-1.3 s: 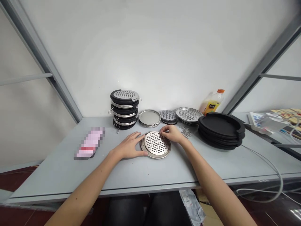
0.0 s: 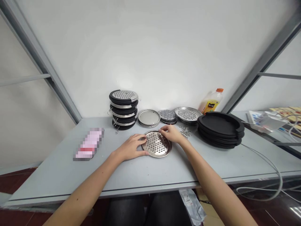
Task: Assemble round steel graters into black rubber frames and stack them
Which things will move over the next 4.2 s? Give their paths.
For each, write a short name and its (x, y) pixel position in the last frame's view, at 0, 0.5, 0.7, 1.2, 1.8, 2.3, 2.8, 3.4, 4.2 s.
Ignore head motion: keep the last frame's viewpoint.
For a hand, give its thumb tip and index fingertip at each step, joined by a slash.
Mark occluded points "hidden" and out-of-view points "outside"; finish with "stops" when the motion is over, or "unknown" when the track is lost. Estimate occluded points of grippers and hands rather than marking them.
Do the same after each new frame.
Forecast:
perforated steel insert disc: (157, 143) (155, 143) (154, 142) (152, 140) (150, 146) stops
round steel base tray: (157, 144) (156, 143) (154, 142) (152, 140) (150, 146) stops
left hand: (150, 155)/(151, 142) (150, 155)/(149, 144) (150, 154)/(147, 145) (149, 150)/(146, 138) (149, 161)/(148, 133) (148, 161)/(147, 133) (148, 161)/(146, 132) (144, 156)/(142, 135) unknown
right hand: (159, 131)/(160, 135) (157, 132)/(157, 135) (158, 131)/(157, 133) (156, 133)/(154, 129) (153, 137)/(149, 135) (153, 136)/(150, 136) (152, 136)/(148, 132) (150, 138)/(147, 133) (149, 140)/(147, 133)

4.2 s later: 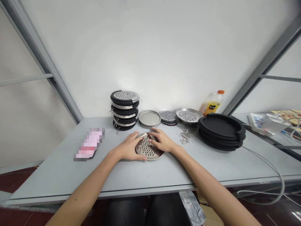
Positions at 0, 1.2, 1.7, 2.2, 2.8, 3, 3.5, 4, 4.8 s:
right hand: (149, 141)/(147, 134) (150, 136)/(147, 137) (149, 137)/(147, 137) (149, 137)/(147, 138) (151, 134)/(147, 131) (150, 134)/(148, 125) (149, 135)/(147, 130) (149, 135)/(147, 135) (155, 134)/(152, 134)

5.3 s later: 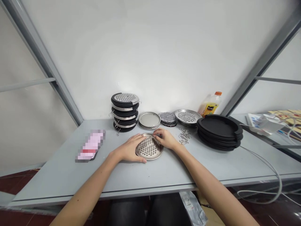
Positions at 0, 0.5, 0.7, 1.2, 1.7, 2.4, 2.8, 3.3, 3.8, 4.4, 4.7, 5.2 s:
round steel grater lid: (188, 117) (188, 117) (188, 117) (188, 117) (187, 116) (165, 115) (153, 122) (152, 125) (149, 133) (149, 140) stops
right hand: (155, 136)/(153, 137) (159, 129)/(156, 129) (163, 126)/(160, 126) (174, 124)/(177, 124) (174, 125)/(179, 122) (175, 118)/(173, 118) (166, 121)/(168, 115) (164, 123)/(163, 122) (158, 128)/(157, 128) (157, 131)/(155, 134) (156, 132)/(153, 134) (156, 133)/(153, 136)

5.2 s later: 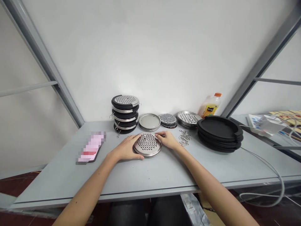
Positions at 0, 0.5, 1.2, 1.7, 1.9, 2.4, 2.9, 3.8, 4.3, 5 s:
round steel base tray: hidden hidden hidden hidden hidden hidden hidden (148, 138) (146, 136) (145, 132)
round steel grater lid: (148, 144) (148, 144) (147, 144) (148, 144) (148, 145) (148, 144) (148, 144) (148, 134) (147, 134) hidden
left hand: (143, 160)/(141, 134) (143, 160)/(141, 135) (143, 160)/(141, 135) (142, 161)/(141, 136) (142, 161)/(141, 135) (144, 156)/(142, 136) (145, 157)/(142, 136) (142, 141)/(144, 135) (143, 143)/(143, 134) (136, 131)/(138, 129)
right hand: (156, 135)/(153, 138) (156, 135)/(153, 138) (156, 135)/(154, 138) (156, 136)/(153, 138) (155, 137)/(153, 138) (154, 138)/(153, 138) (154, 137)/(153, 137) (161, 129)/(154, 130) (156, 135)/(154, 130) (152, 139)/(149, 137)

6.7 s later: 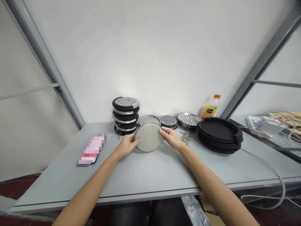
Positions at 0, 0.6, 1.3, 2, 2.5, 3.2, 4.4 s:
round steel grater lid: hidden hidden (150, 139) (149, 142) (149, 144) (148, 144) (157, 145)
left hand: (143, 139)/(144, 137) (141, 138)/(138, 128) (144, 144)/(147, 137) (145, 152)/(149, 137) (147, 155)/(143, 133) (146, 159)/(145, 137) (148, 154)/(148, 140)
right hand: (160, 130)/(154, 129) (158, 136)/(154, 131) (153, 143)/(149, 136) (152, 155)/(148, 137) (153, 159)/(148, 138) (151, 149)/(148, 138) (155, 142)/(154, 133)

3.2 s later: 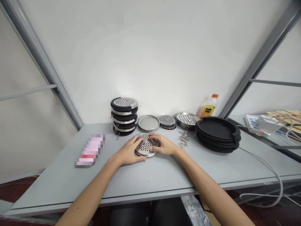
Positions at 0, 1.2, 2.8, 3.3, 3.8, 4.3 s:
round steel grater lid: (146, 145) (156, 146) (162, 142) stops
black rubber frame: (218, 129) (218, 129) (218, 129) (221, 126) (223, 125) (198, 113)
left hand: (144, 159)/(143, 137) (146, 154)/(147, 140) (145, 154)/(146, 143) (144, 153)/(145, 144) (144, 153)/(145, 144) (143, 146)/(143, 134)
right hand: (150, 149)/(147, 139) (153, 143)/(153, 134) (189, 117)/(186, 115) unknown

